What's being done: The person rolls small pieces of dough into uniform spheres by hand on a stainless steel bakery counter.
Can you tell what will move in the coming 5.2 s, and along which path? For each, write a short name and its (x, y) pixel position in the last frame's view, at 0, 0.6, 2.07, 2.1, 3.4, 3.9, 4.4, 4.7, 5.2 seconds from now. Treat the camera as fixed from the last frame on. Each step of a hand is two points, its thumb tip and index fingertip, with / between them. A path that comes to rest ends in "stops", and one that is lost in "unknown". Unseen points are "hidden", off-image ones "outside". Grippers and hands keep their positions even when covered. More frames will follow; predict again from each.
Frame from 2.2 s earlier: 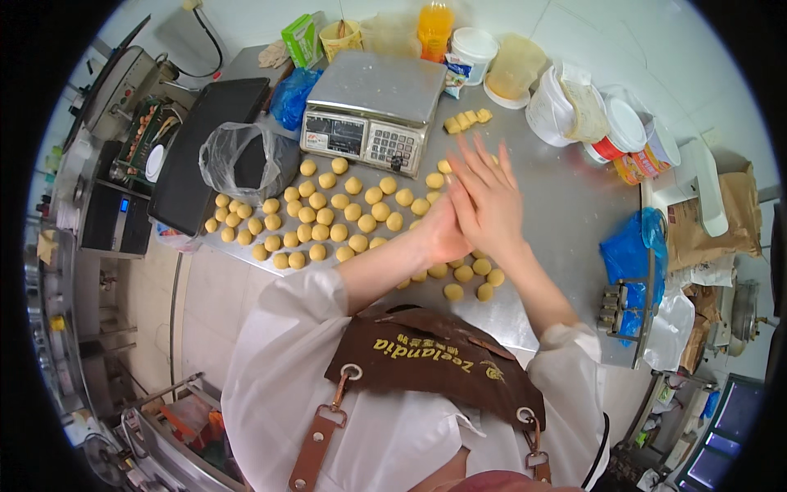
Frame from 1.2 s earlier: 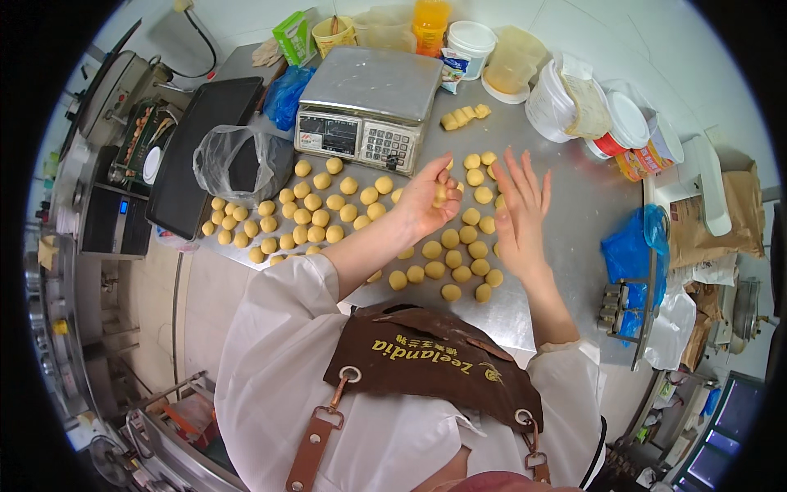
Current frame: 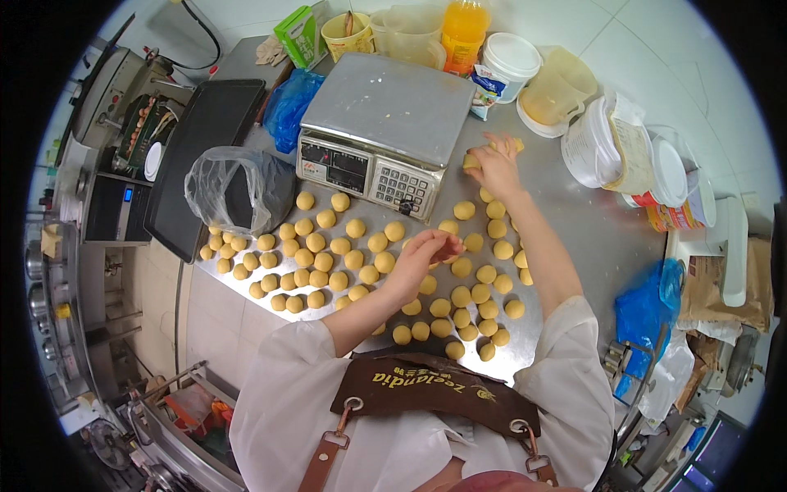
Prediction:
small yellow dough piece: (472, 161) (456, 274) (465, 291) (465, 292) (468, 187) stops
small yellow dough piece: (492, 200) (492, 200) (492, 200) (492, 200) (490, 150) (456, 247) (460, 261) (463, 270) (467, 286)
left hand: (440, 238)/(454, 241) (460, 236)/(462, 254) (472, 230)/(509, 239) (470, 229)/(505, 238) (426, 204)/(446, 219) (458, 217)/(489, 219) (481, 263)/(524, 267) (476, 265)/(528, 273) (477, 248)/(498, 257)
right hand: (472, 170)/(472, 152) (459, 318)/(484, 274) (436, 317)/(464, 248) (437, 318)/(464, 249) (476, 161)/(476, 146) (459, 260)/(468, 229) (442, 294)/(441, 254) (423, 308)/(434, 255) (481, 316)/(502, 267)

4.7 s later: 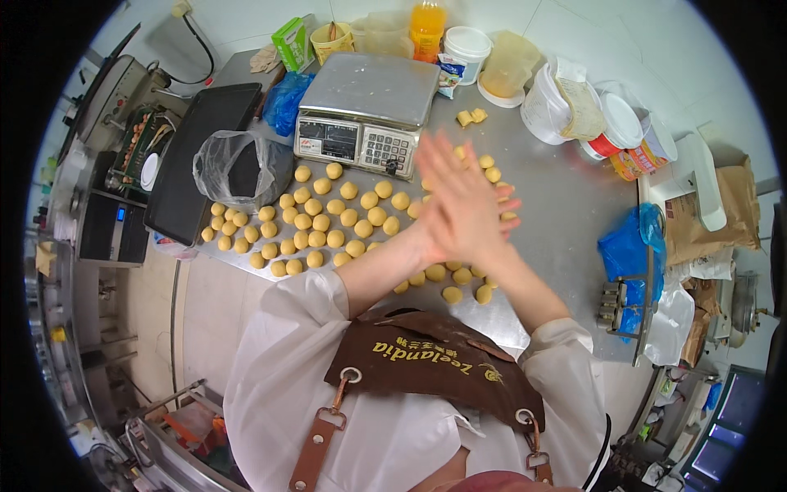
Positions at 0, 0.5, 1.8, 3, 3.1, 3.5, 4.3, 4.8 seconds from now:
small yellow dough piece: (449, 198) (454, 207) (478, 158) (508, 166) stops
small yellow dough piece: (464, 118) (464, 118) (464, 118) (473, 129) (454, 167) (444, 210) (454, 209) (461, 208)
left hand: (457, 175)/(505, 188) (457, 170)/(476, 176) (482, 134)/(488, 150) (431, 177)/(452, 181) (438, 168)/(461, 173) (452, 171)/(446, 194) (463, 176)/(509, 187) (460, 170)/(493, 175)
right hand: (418, 205)/(422, 153) (468, 198)/(475, 154) (530, 230)/(521, 221) (469, 143)/(478, 127) (452, 185)/(460, 160) (484, 205)/(483, 176) (423, 218)/(418, 181) (439, 217)/(456, 154)

